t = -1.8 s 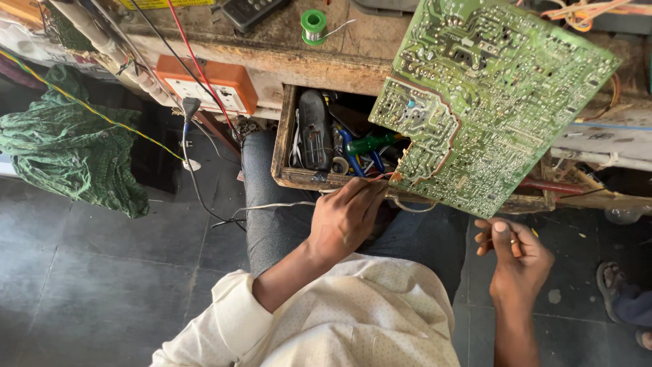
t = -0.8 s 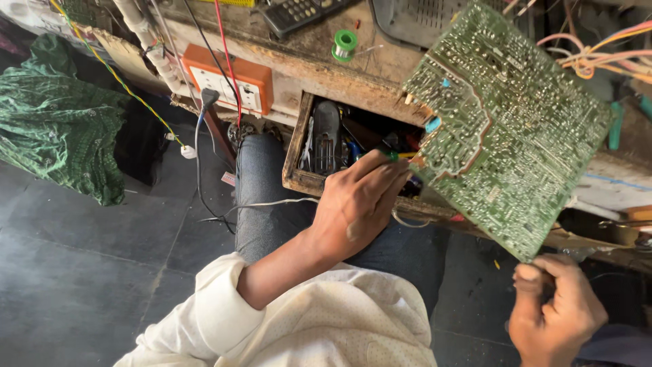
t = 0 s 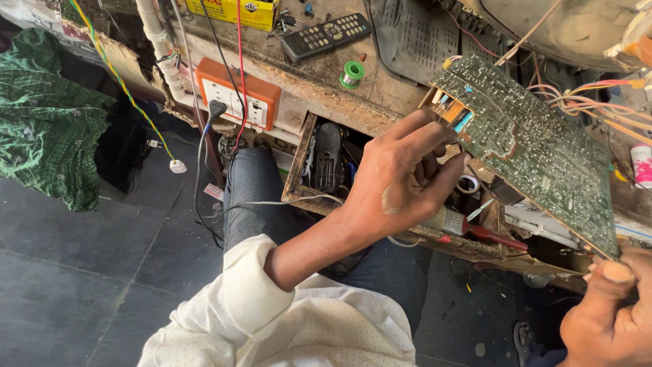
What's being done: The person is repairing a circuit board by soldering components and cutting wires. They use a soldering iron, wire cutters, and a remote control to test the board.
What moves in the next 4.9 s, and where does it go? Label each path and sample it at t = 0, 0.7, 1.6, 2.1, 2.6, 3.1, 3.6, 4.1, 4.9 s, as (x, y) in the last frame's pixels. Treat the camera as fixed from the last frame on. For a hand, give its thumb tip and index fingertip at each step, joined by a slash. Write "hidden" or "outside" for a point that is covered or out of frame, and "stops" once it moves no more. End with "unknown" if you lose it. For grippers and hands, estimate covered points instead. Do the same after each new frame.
green circuit board: (530, 148) (528, 149) (476, 163) (476, 163) (485, 163) (456, 169) (452, 182) stops
left hand: (461, 161)/(455, 145) (469, 153)/(463, 129) (379, 189)/(390, 170) (365, 201)/(372, 180) (367, 202)/(375, 179) (363, 247)/(366, 234) (330, 241)/(340, 226) (335, 231)/(336, 222) (339, 220)/(338, 207)
right hand: (588, 262)/(585, 263) (580, 271)/(578, 274) (433, 273)/(441, 274) (412, 270)/(420, 268) (407, 269)/(417, 267) (377, 272)/(381, 265) (340, 238)/(343, 225) (339, 235)/(344, 220) (335, 233)/(344, 218)

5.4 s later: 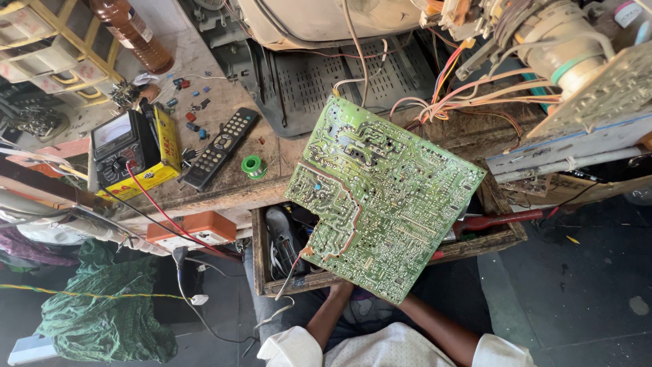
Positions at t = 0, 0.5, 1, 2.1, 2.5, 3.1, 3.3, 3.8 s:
left hand: (356, 256)/(351, 245) (361, 258)/(356, 243) (364, 256)/(358, 241) (368, 257)/(364, 241) (363, 252)/(364, 241) (367, 257)/(368, 243) (369, 261)/(372, 249) outside/(373, 291)
right hand: (354, 272)/(353, 254) (357, 274)/(356, 257) (360, 277)/(358, 261) (361, 277)/(359, 258) (355, 271)/(357, 247) (359, 275)/(360, 252) (364, 269)/(366, 247) (430, 261)/(433, 245)

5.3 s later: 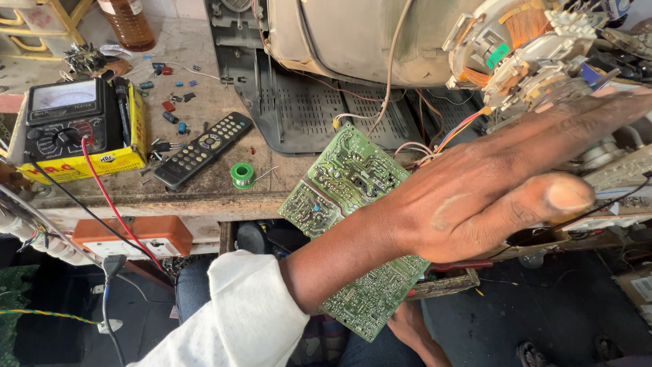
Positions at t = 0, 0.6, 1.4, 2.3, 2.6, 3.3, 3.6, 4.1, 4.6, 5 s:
black remote control: (204, 150) (204, 150) (204, 150) (204, 150) (229, 148) (238, 129) (259, 177) (260, 206) (281, 260) (281, 348)
left hand: (575, 225)/(644, 116) (553, 209)/(598, 135) outside (391, 163)/(396, 127) (229, 152)/(220, 131) (246, 176)/(208, 137) (275, 222)/(230, 180) (287, 252)/(250, 208) (250, 301)/(243, 262) (259, 351)/(258, 326)
right hand: (378, 303)/(380, 295) (380, 302)/(382, 294) (380, 302)/(382, 292) (387, 298)/(390, 284) (385, 295)/(388, 283) (383, 295)/(388, 288) (383, 291)/(388, 285) (381, 292)/(387, 288) (388, 291)/(391, 278) (381, 290)/(387, 276)

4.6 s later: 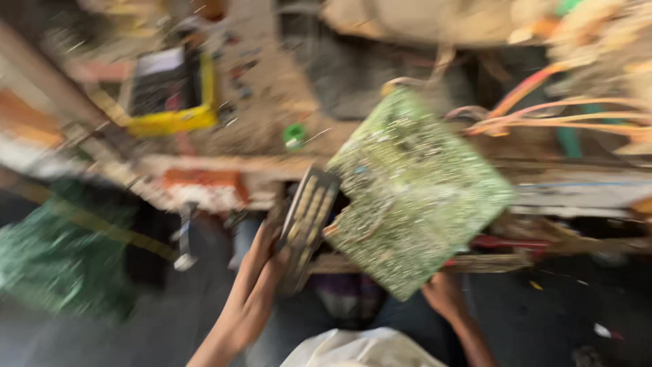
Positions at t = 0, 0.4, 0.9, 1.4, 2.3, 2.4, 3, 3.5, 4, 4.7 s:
green circuit board: (416, 192) (416, 192) (416, 192) (416, 192) (416, 192) (416, 192) (387, 184) (390, 182) (389, 175) (421, 179)
black remote control: (308, 226) (308, 312) (306, 320) (303, 314) (267, 266) (267, 256) (281, 234) (289, 231) (280, 210) (288, 175)
left hand: (278, 260)/(275, 227) (289, 313)/(290, 290) (282, 337)/(293, 316) (288, 329)/(296, 309) (298, 300)/(275, 269) (297, 292)/(273, 260) (310, 272)/(288, 234) (315, 273)/(298, 236) (313, 268)/(292, 219) (328, 242)/(302, 182)
right hand: (420, 275)/(425, 263) (413, 274)/(420, 260) (414, 270)/(418, 261) (416, 270)/(420, 265) (418, 282)/(420, 275) (414, 291)/(418, 285) (398, 291)/(405, 290) (405, 286)/(413, 282) (433, 281)/(442, 276) (474, 274)/(483, 271)

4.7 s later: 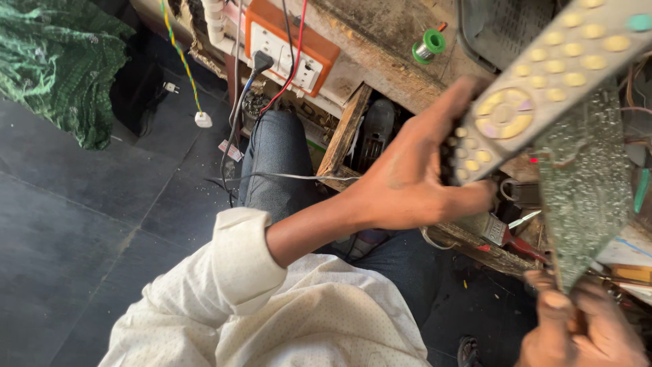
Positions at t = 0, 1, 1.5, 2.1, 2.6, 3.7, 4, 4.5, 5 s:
green circuit board: (583, 178) (500, 171) (530, 190) stops
black remote control: (545, 82) (363, 152) (340, 165) (339, 191) (337, 198) (337, 153) (368, 16) outside outside
left hand: (483, 192)/(487, 100) (388, 209)/(393, 139) (371, 219)/(370, 160) (366, 239)/(363, 186) (364, 239)/(358, 189) (385, 216)/(370, 147) (421, 116)/(402, 13) outside outside
right hand: (544, 289)/(542, 287) (420, 262)/(430, 262) outside/(628, 350) outside outside outside (451, 288)/(458, 258) (415, 257)/(428, 243) (411, 249)/(417, 236)

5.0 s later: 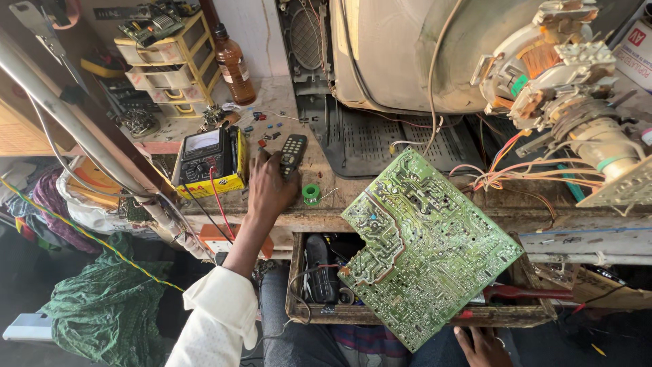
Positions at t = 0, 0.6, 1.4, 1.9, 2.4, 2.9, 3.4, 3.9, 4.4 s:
green circuit board: (426, 247) (426, 247) (426, 247) (426, 247) (426, 247) (426, 254) (432, 257) (433, 261) (452, 280)
black power plug with cord: (221, 258) (221, 258) (221, 258) (214, 270) (215, 264) hidden hidden hidden hidden
left hand: (295, 174)/(278, 154) (206, 245)/(195, 239) (195, 272)/(192, 267) (212, 268)/(219, 280) (210, 263)/(226, 275) (256, 318)/(265, 324) (362, 227)/(368, 217) (381, 183)/(388, 175) (347, 246)/(346, 233)
right hand: (455, 335)/(449, 317) (455, 363)/(456, 337) (502, 312)/(506, 298) (525, 296)/(525, 287) (546, 290)/(545, 282) (540, 285)/(534, 262) (531, 270)/(505, 254) (537, 271)/(510, 250) (599, 272)/(593, 257)

